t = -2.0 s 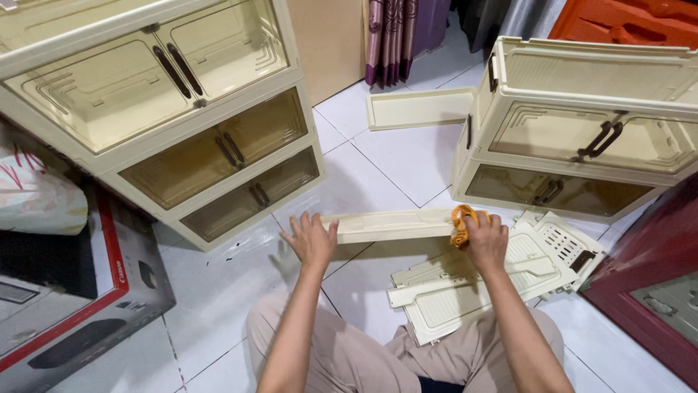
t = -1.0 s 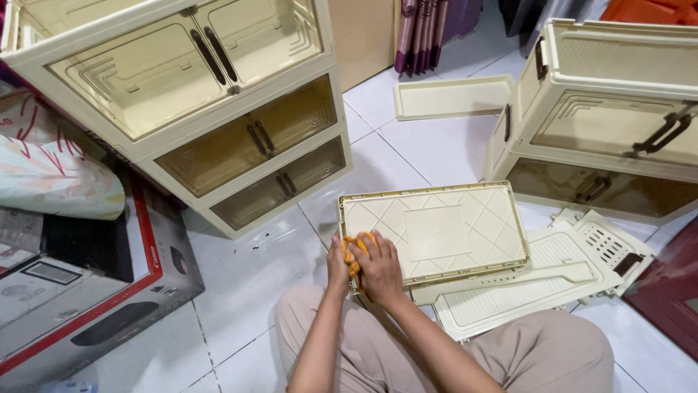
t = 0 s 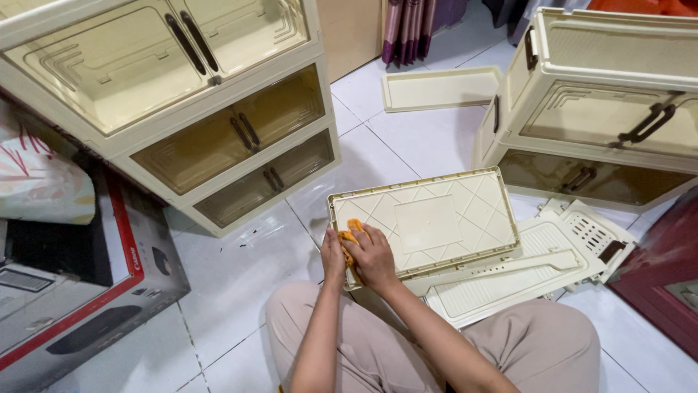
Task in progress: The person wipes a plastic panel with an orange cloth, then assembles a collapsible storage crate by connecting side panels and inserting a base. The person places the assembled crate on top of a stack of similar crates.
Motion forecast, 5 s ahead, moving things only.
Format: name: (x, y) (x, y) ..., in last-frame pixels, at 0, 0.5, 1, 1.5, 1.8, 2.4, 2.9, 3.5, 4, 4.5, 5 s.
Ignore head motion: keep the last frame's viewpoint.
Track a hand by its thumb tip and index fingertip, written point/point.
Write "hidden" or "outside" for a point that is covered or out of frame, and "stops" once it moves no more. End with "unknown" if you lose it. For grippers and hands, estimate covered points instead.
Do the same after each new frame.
orange cloth: (349, 237) (362, 209) (340, 207) (440, 191) (425, 201) (382, 232) (360, 238) (358, 241) (359, 238) (411, 257) (410, 264)
right hand: (352, 250)/(346, 240) (371, 214)/(361, 204) (345, 220)/(336, 205) (440, 208)/(440, 183) (422, 224)/(425, 193) (388, 246)/(381, 231) (359, 255)/(350, 240) (356, 259)/(346, 241) (367, 249)/(359, 227) (408, 272)/(403, 262) (412, 279)/(401, 267)

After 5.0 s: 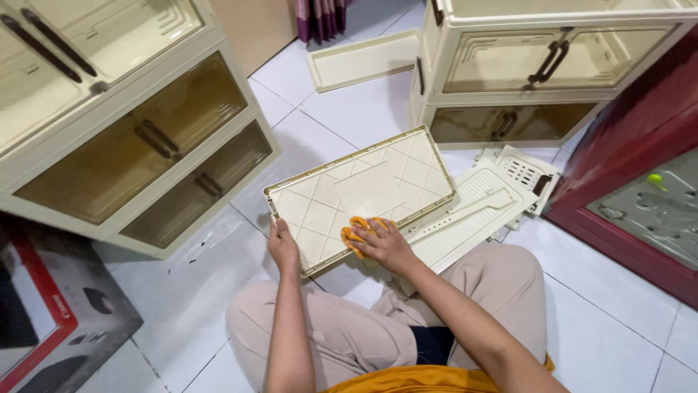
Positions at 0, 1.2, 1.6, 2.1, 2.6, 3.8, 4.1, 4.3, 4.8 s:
cream plastic crate base panel: (362, 196) (361, 192) (361, 193) (364, 192) (363, 190) (370, 194) (383, 198) (379, 195) (375, 207)
orange cloth: (361, 234) (404, 194) (424, 182) (396, 150) (373, 167) (375, 194) (264, 207) (270, 214) (396, 168)
left hand: (280, 218)/(276, 214) (277, 214)/(283, 214) (276, 213)/(280, 215) (279, 212)/(280, 210) (278, 210)/(277, 206) (287, 221)/(276, 206) (292, 232)/(281, 211) stops
right hand: (366, 247)/(353, 238) (408, 213)/(400, 193) (427, 197)/(420, 177) (402, 159)/(398, 146) (370, 175)/(366, 168) (385, 216)/(373, 190) (287, 218)/(264, 202) (287, 224)/(261, 207) (412, 179)/(394, 159)

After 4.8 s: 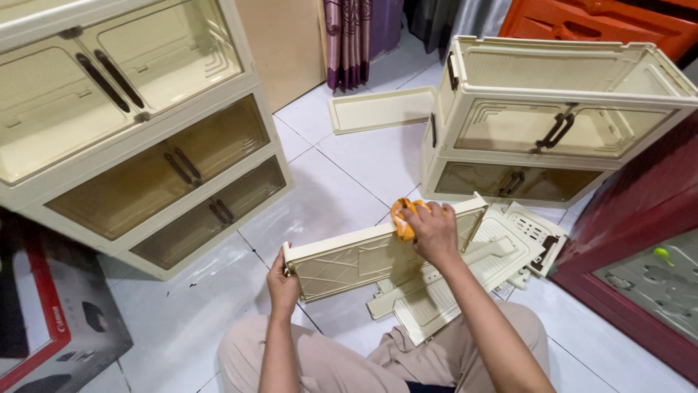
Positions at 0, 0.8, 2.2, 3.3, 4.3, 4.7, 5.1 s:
cream plastic crate base panel: (382, 253) (375, 252) (372, 251) (362, 261) (363, 244) (345, 237) (351, 233)
orange cloth: (406, 217) (454, 204) (498, 210) (459, 247) (426, 232) (415, 226) (406, 211)
left hand: (298, 266)/(287, 243) (395, 233)/(384, 209) (444, 234)/(432, 218) (427, 239)/(425, 232) (292, 262)/(263, 257) (282, 263)/(272, 254) (273, 247)/(266, 237)
right hand: (420, 230)/(404, 209) (466, 219)/(457, 200) (488, 219)/(496, 198) (461, 245)/(465, 228) (435, 231)/(433, 227) (416, 232)/(421, 213) (407, 225)/(404, 209)

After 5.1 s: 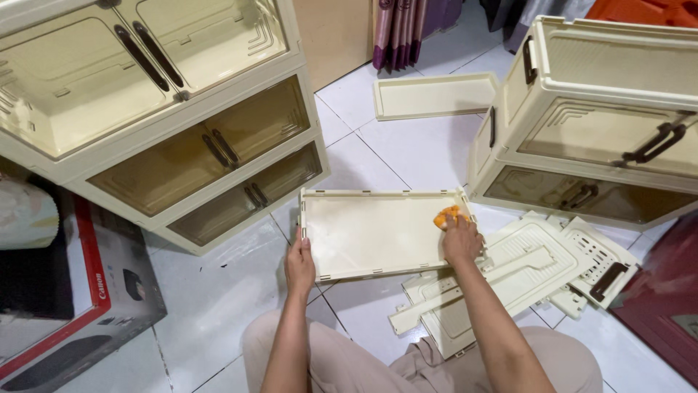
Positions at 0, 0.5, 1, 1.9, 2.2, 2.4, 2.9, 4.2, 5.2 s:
orange cloth: (449, 217) (418, 205) (323, 217) (461, 229) (547, 246) (538, 254) (527, 258) (587, 327) (587, 327)
long narrow cream plastic strip: (474, 286) (474, 286) (474, 286) (474, 286) (474, 286) (474, 286) (474, 286) (464, 321) (454, 322)
left hand: (305, 239)/(299, 227) (312, 239)/(308, 223) (308, 238)/(305, 224) (310, 241)/(300, 230) (310, 258)/(299, 241) (313, 269)/(306, 251) (353, 272)/(349, 245) (390, 324)/(397, 306) (453, 325)/(437, 298)
right hand: (449, 232)/(448, 215) (412, 201)/(423, 198) (315, 238)/(319, 222) (476, 238)/(470, 229) (553, 250)/(559, 244) (541, 252)/(559, 247) (525, 268)/(530, 259) (584, 296)/(591, 292) (587, 281)/(590, 287)

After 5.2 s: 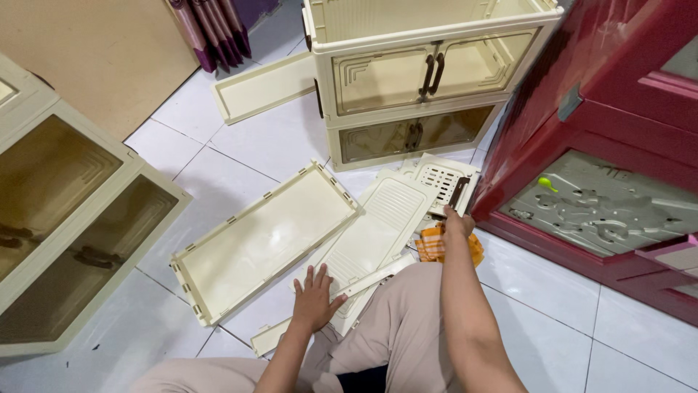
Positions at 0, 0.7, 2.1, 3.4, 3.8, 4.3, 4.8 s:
cream plastic crate base panel: (265, 242) (265, 242) (287, 224) (284, 224) (281, 224) stops
perforated side panel with brown handle: (445, 188) (407, 182) (250, 255) (242, 265) stops
left hand: (346, 297)/(329, 278) (315, 268)/(313, 264) (227, 308)/(213, 293) (235, 310)/(226, 294) (237, 306)/(217, 292) (236, 307)/(217, 290) (219, 289)/(217, 297)
right hand: (445, 205)/(450, 207) (432, 212)/(435, 206) (277, 256)/(279, 242) (265, 262)/(269, 248) stops

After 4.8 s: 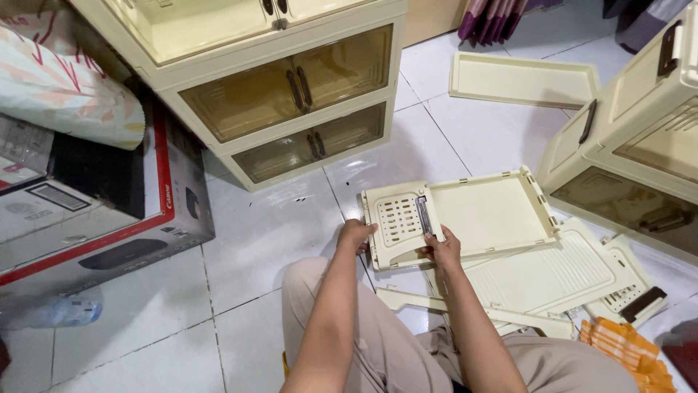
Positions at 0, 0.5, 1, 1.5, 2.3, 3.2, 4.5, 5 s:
cream plastic crate base panel: (464, 216) (463, 214) (462, 217) (466, 218) (457, 219) (457, 219) (451, 221) (409, 221)
perforated side panel with brown handle: (401, 222) (402, 218) (402, 219) (402, 214) (367, 200) (415, 220) stops
perforated side panel with brown handle: (628, 288) (628, 288) (628, 288) (628, 288) (628, 288) (636, 292) outside (517, 225)
left hand: (377, 226)/(368, 229) (380, 225)/(369, 199) (378, 223)/(368, 200) (380, 215)/(358, 199) (362, 204)/(346, 180) (465, 270)/(475, 255) (426, 263)/(423, 242) (373, 210)/(359, 195)
right hand: (426, 234)/(432, 224) (427, 234)/(433, 223) (426, 235)/(431, 224) (429, 230)/(433, 220) (375, 257)/(378, 221) (606, 290)/(618, 286) (657, 296)/(693, 302) (533, 251)/(542, 239)

